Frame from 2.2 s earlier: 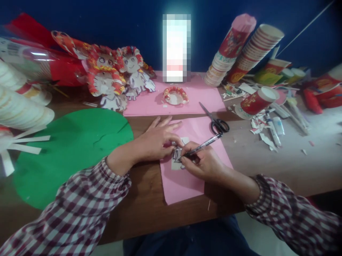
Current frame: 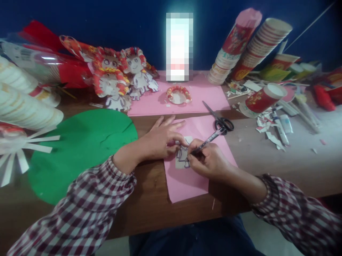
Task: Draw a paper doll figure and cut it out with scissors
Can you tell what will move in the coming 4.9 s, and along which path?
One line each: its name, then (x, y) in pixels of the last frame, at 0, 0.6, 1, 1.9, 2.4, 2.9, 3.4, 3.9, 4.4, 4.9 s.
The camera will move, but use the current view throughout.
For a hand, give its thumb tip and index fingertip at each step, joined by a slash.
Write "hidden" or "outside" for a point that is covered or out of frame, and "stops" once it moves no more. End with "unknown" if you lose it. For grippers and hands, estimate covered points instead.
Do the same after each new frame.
black marker pen: (206, 142) (206, 142) (205, 143) (204, 147) (206, 146) (221, 142) (216, 147) stops
left hand: (174, 147)/(184, 145) (179, 154)/(185, 146) (181, 157)/(185, 146) (182, 155)/(184, 147) unknown

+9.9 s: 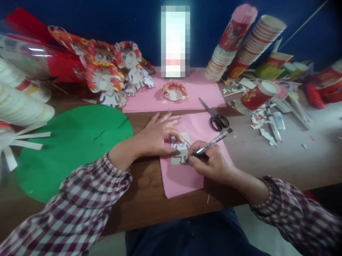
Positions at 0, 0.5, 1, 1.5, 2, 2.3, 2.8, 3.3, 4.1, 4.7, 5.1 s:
black marker pen: (211, 144) (241, 163) (208, 166) (204, 166) (205, 167) (207, 166) (224, 168) (222, 179) (217, 178) stops
left hand: (177, 152)/(180, 143) (179, 154)/(180, 143) (181, 154)/(181, 142) (183, 146)/(180, 143) (190, 152)/(184, 144) (188, 152)/(182, 143) stops
right hand: (191, 159)/(190, 159) (208, 162)/(202, 157) (192, 157)/(191, 154) (192, 159)/(191, 155) (193, 158)/(191, 155) (195, 158)/(194, 152) (199, 163)/(197, 162) (195, 168)/(194, 171) stops

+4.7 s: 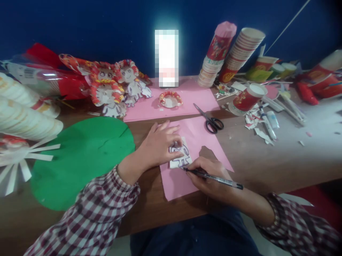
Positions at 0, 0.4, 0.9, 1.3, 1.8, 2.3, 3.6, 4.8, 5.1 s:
black marker pen: (213, 178) (214, 178) (214, 178) (215, 178) (215, 178) (217, 175) (216, 177) (227, 160) (227, 160)
white paper doll body cutout: (180, 154) (180, 154) (179, 154) (180, 154) (180, 154) (180, 154) (180, 154) (175, 146) (174, 148)
left hand: (183, 156)/(179, 148) (183, 156)/(179, 147) (184, 156)/(179, 147) (183, 156)/(180, 147) (183, 155)/(180, 147) (183, 156)/(180, 147) (182, 155)/(180, 147) (163, 128)/(169, 126) (172, 135)/(168, 131)
right hand: (189, 170)/(190, 171) (190, 170)/(191, 171) (191, 169)/(191, 171) (192, 170)/(192, 171) (193, 169)/(193, 171) (194, 169)/(193, 171) (193, 170)/(192, 172) (201, 158)/(203, 160) (202, 157)/(202, 159)

